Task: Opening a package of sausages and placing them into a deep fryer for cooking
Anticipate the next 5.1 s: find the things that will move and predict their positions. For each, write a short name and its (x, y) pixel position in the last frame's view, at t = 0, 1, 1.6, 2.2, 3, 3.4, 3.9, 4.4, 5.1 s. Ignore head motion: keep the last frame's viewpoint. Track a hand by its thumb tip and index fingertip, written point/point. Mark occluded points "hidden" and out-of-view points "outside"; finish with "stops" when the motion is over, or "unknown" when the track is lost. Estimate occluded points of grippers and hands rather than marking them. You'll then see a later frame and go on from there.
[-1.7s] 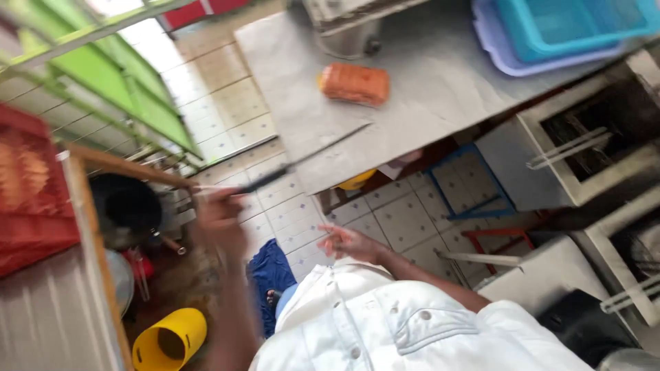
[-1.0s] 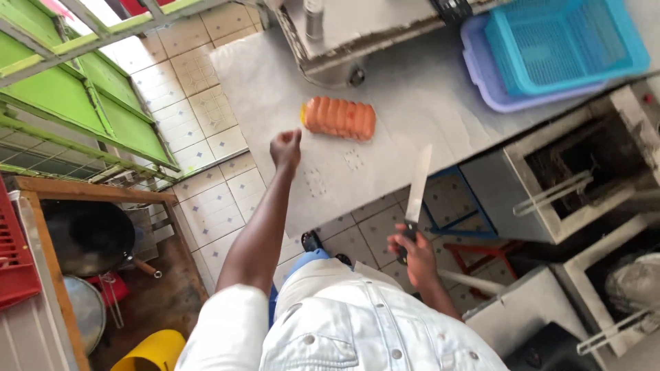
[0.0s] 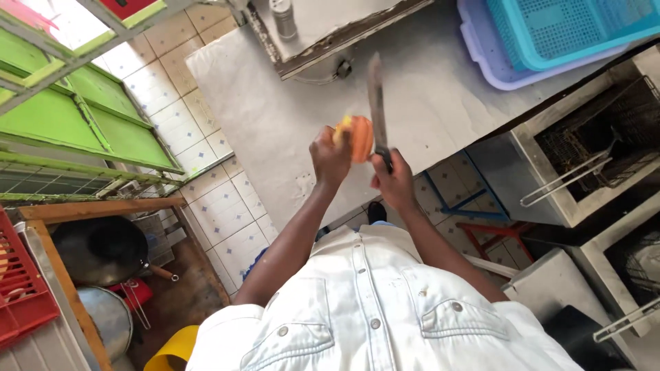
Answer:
black-handled knife: (379, 124) (390, 118) (384, 124) (384, 121) (387, 136) (412, 170) (405, 177) (408, 174) (431, 144)
sausage package with yellow label: (354, 139) (377, 113) (369, 114) (371, 114) (372, 118) (370, 118) (365, 119) (361, 121) (372, 130)
left hand: (344, 125)/(341, 144) (358, 110)/(372, 136) (361, 108)/(368, 136) (362, 109)/(369, 136) (362, 109)/(371, 137) (361, 106)/(375, 135) (360, 107)/(373, 131) (361, 110)/(372, 136) (390, 132)/(386, 147)
right hand: (375, 156)/(374, 165) (394, 158)/(391, 166) (388, 160)/(390, 163) (387, 161)/(393, 162) (388, 166)/(395, 168) (412, 191)/(422, 185) (412, 206)/(408, 217) (415, 205)/(414, 228) (435, 176)/(426, 194)

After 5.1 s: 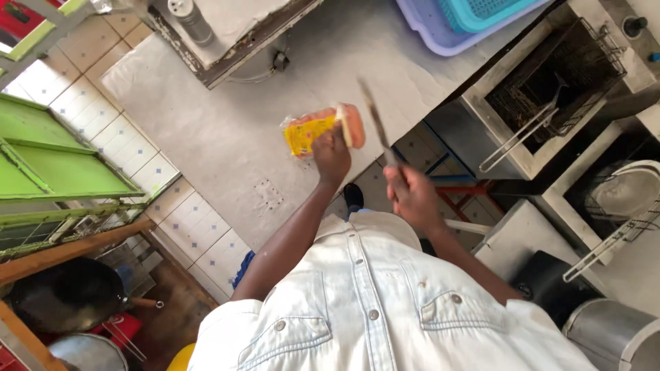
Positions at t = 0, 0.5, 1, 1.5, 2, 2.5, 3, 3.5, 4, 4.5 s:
black-handled knife: (384, 139) (377, 173) (371, 168) (364, 161) (378, 160) (359, 108) (345, 67) stops
left hand: (344, 128)/(343, 143) (330, 112)/(342, 139) (331, 113)/(343, 141) (331, 118)/(345, 145) (328, 120)/(338, 144) (296, 121)/(308, 135) (302, 115)/(319, 129) (329, 120)/(341, 143) (347, 114)/(344, 145) (315, 115)/(324, 135)
right hand: (394, 170)/(389, 188) (391, 204)/(391, 224) (382, 197)/(380, 218) (372, 185)/(370, 208) (389, 156)/(386, 174) (446, 105)/(444, 111) (348, 101)/(359, 83) (360, 114)/(363, 118) (356, 109)/(357, 108) (348, 102)/(339, 103)

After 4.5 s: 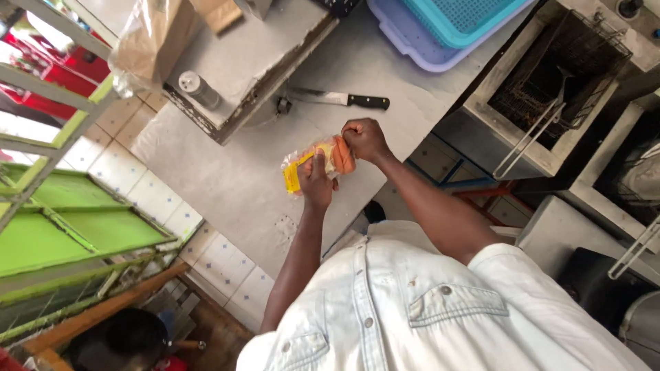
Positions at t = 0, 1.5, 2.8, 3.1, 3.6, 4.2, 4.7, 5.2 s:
sausage package with yellow label: (318, 164) (401, 106) (458, 21) (345, 105) (508, 65) (595, 63) (597, 72) (587, 69)
metal spatula: (560, 95) (560, 95) (598, 80) (444, 104) (370, 61) stops
left hand: (319, 151)/(330, 168) (408, 107)/(399, 98) (458, 27)/(455, 2) (339, 111)/(332, 92) (525, 54)/(529, 35) (620, 54)/(588, 62) (615, 57)/(615, 63) (595, 49)/(595, 65)
right hand: (349, 131)/(341, 134) (400, 107)/(405, 96) (585, 112)/(590, 114) (473, 105)/(466, 80) (512, 64)/(497, 69) (632, 49)/(609, 62) (621, 51)/(595, 47) (644, 32)/(632, 30)

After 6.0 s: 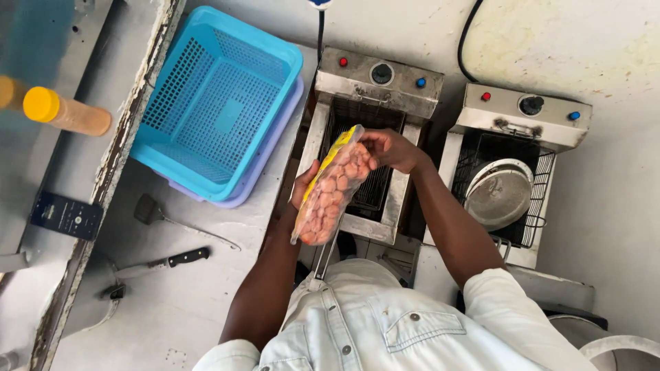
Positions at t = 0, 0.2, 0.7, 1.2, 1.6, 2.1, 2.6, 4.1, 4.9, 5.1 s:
sausage package with yellow label: (332, 188) (334, 187) (341, 185) (341, 189) (339, 191) (266, 220) (159, 284) (217, 210) (207, 209) (215, 211)
blue plastic basket: (219, 103) (219, 103) (219, 103) (219, 103) (219, 103) (219, 103) (209, 152) (179, 170) stops
left hand: (319, 158)/(349, 164) (321, 157)/(356, 165) (325, 160)/(345, 176) (329, 171)/(356, 184) (326, 170)/(361, 175) (251, 178)/(263, 171) (125, 282)/(142, 248) (187, 189)/(201, 191) (180, 189)/(204, 188) (192, 188)/(212, 187)
right hand: (365, 166)/(353, 140) (369, 164)/(365, 147) (369, 165)/(369, 154) (367, 156)/(363, 146) (363, 159)/(364, 147) (259, 167)/(246, 139) (234, 231)/(229, 214) (214, 183)/(225, 192) (202, 183)/(204, 177) (182, 192)/(190, 179)

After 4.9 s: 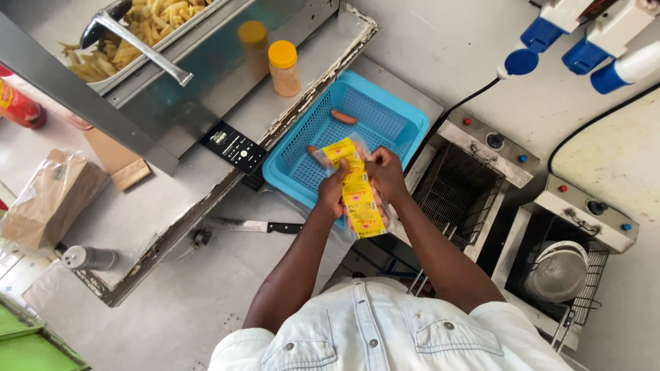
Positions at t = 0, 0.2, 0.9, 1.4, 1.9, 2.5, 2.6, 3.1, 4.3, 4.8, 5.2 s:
sausage package with yellow label: (356, 188) (360, 192) (363, 197) (356, 192) (363, 187) (363, 184) (364, 185) (370, 193) (367, 200) (270, 245) (237, 279)
left hand: (346, 162)/(353, 170) (344, 167)/(352, 173) (358, 161)/(358, 172) (335, 156)/(348, 164) (351, 167)/(355, 173) (362, 173)/(364, 173) (364, 171)/(366, 172) (373, 184)/(372, 179) (359, 176)/(360, 178) (258, 227)/(262, 239) (219, 275)/(234, 279)
right hand: (367, 164)/(370, 160) (356, 163)/(360, 157) (366, 168)/(363, 170) (352, 176)/(356, 178) (365, 166)/(365, 172) (372, 168)/(374, 171) (373, 167)/(376, 169) (374, 167)/(371, 164) (363, 155)/(359, 144) (394, 161)/(393, 159) (342, 155)/(344, 138)

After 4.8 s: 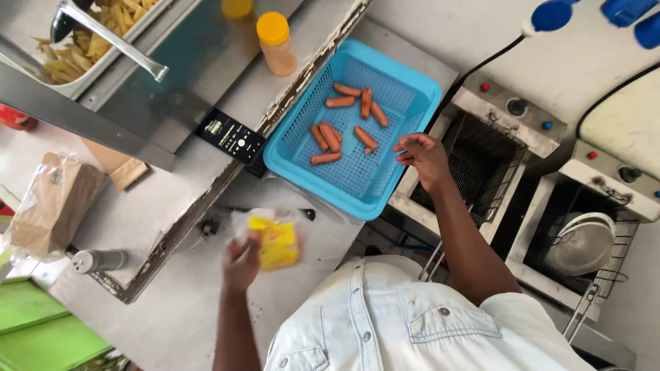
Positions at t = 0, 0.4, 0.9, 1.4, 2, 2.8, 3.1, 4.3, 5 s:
sausage package with yellow label: (270, 240) (242, 274) (238, 280) (238, 273) (235, 274) (235, 273) (233, 275) (287, 265) (297, 273)
sausage: (378, 114) (378, 114) (378, 114) (378, 114) (378, 114) (368, 94) (364, 87) hidden hidden
left hand: (257, 223)/(262, 235) (223, 271)/(239, 273) (222, 281)/(232, 281) (220, 272)/(232, 275) (217, 273)/(230, 277) (214, 270)/(227, 272) (214, 272)/(226, 273) (276, 266)/(287, 274) (309, 287)/(285, 264)
right hand: (398, 142)/(398, 140) (343, 135)/(345, 116) (320, 148)/(322, 128) (323, 168)/(319, 155) (354, 147)/(350, 130) (357, 105)/(372, 97) (350, 100)/(363, 96) (298, 249)/(289, 235) (311, 276)/(309, 270)

